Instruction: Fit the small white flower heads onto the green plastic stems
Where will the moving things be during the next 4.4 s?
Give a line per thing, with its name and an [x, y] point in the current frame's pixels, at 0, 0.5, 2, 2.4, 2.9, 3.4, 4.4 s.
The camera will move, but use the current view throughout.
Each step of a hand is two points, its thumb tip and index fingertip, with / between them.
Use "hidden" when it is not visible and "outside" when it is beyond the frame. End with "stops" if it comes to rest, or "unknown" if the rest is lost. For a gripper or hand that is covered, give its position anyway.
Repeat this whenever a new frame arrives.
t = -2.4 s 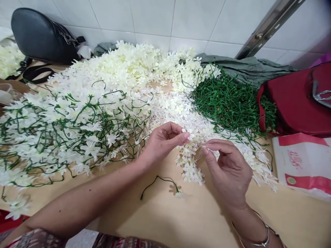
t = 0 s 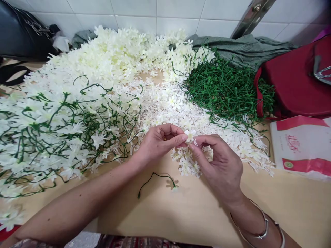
small white flower head: [190, 136] [192, 139] [183, 129] [185, 131] [194, 140] [197, 141] [196, 143]
left hand: [195, 139]/[186, 139] [196, 142]/[191, 146] [188, 134]/[182, 124] [186, 136]/[181, 130] [194, 144]/[192, 142] [198, 147]/[195, 146] [199, 152]/[197, 144]
right hand: [192, 145]/[192, 142] [192, 142]/[193, 145] [205, 135]/[206, 133] [199, 141]/[201, 139] [197, 143]/[194, 142] [196, 143]/[197, 144] [197, 146]/[200, 149]

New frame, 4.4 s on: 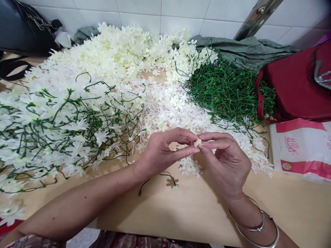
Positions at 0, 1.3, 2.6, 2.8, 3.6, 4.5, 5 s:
green plastic stem with a white flower: [159, 174] [160, 176] [165, 163] [166, 164] [164, 167] [163, 162] [162, 163]
small white flower head: [198, 143] [204, 142] [188, 156] [186, 158] [180, 159] [178, 157] [177, 158]
left hand: [201, 151]/[199, 143] [145, 190]/[143, 201] [174, 156]/[172, 156] [178, 158]/[175, 158] [180, 160]/[172, 163] stops
right hand: [199, 145]/[201, 148] [200, 142]/[206, 146] [187, 157]/[193, 155] [184, 158]/[191, 156] [179, 161]/[185, 162] [178, 158]/[184, 158] [177, 159]/[184, 157]

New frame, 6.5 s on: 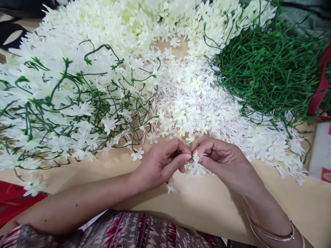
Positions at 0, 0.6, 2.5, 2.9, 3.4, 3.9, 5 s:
small white flower head: hidden hidden hidden [204, 147] [214, 140] [196, 150] [182, 144]
left hand: [192, 157]/[188, 162] [194, 157]/[188, 163] [146, 129]/[141, 105] [179, 147]/[190, 144] [187, 156]/[196, 151] [193, 157]/[194, 149] [184, 144]/[176, 143]
right hand: [194, 157]/[197, 161] [192, 156]/[197, 161] [189, 162]/[194, 157] [208, 148]/[205, 151] [221, 140]/[218, 140] [199, 153]/[201, 150] [205, 147]/[201, 149]

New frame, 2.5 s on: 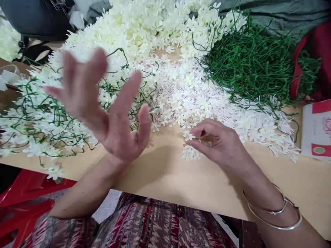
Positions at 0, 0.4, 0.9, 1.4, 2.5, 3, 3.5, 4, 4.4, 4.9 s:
small white flower head: hidden [199, 131] [204, 120] [189, 130] [177, 125] [186, 130] [190, 129] [188, 132] stops
left hand: [146, 106]/[142, 86] [176, 129]/[184, 125] [183, 137]/[190, 132] [188, 135]/[188, 129] [179, 125]/[173, 125] [187, 131]/[186, 130] [187, 132]/[187, 132] [191, 132]/[182, 137] [191, 135]/[186, 136] [192, 135]/[187, 136]
right hand: [185, 141]/[189, 137] [202, 131]/[200, 134] [210, 119]/[208, 119] [192, 131]/[194, 129] [198, 128]/[195, 130] [190, 132]/[189, 133] [192, 131]/[195, 134] [190, 134]/[190, 133] [188, 136]/[184, 136] [188, 136]/[183, 134]

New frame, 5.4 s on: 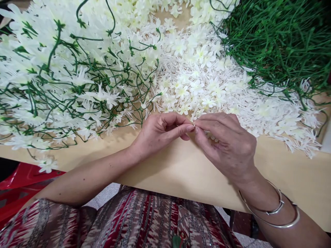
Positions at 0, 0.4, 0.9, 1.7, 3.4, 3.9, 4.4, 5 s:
small white flower head: [194, 124] [192, 124] [189, 123] [191, 122] [176, 112] [179, 113] [190, 120] [194, 120]
left hand: [200, 129]/[193, 130] [201, 129]/[193, 131] [201, 129]/[188, 132] [200, 129]/[189, 131] [182, 111]/[180, 112] [182, 110]/[182, 112] [191, 119]/[187, 120] [193, 121]/[192, 122]
right hand: [196, 129]/[188, 130] [193, 131]/[186, 128] [192, 131]/[185, 128] [194, 129]/[186, 130] [225, 117]/[217, 111] [209, 117]/[206, 117] [201, 131]/[202, 131] [197, 125]/[194, 126]

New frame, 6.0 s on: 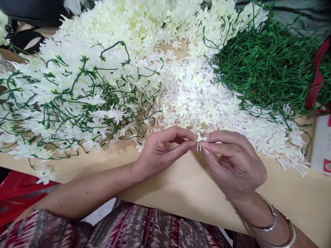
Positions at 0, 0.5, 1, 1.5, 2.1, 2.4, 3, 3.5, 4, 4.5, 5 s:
small white flower head: [200, 139] [203, 142] [201, 143] [206, 139] [199, 141] [195, 141] [199, 139] [215, 136] [224, 130] [224, 130] [220, 136]
green plastic stem: hidden hidden hidden hidden hidden hidden outside [194, 131] [186, 139] [192, 131] [204, 129]
left hand: [199, 146]/[196, 143] [198, 148]/[199, 148] [198, 150]/[197, 151] [194, 144]/[195, 140] [226, 109]/[230, 96] [238, 78]/[245, 84] outside [206, 125]/[205, 132] [203, 127]/[212, 129] [206, 133]/[211, 131] [206, 131]/[204, 130]
right hand: [202, 146]/[197, 147] [200, 146]/[203, 148] [202, 146]/[200, 140] [210, 140]/[208, 141] [202, 140]/[196, 146] [201, 141]/[193, 147] [199, 138]/[193, 140] [214, 135]/[213, 135] [226, 131]/[219, 127] [225, 131]/[221, 130] [219, 136]/[218, 134]

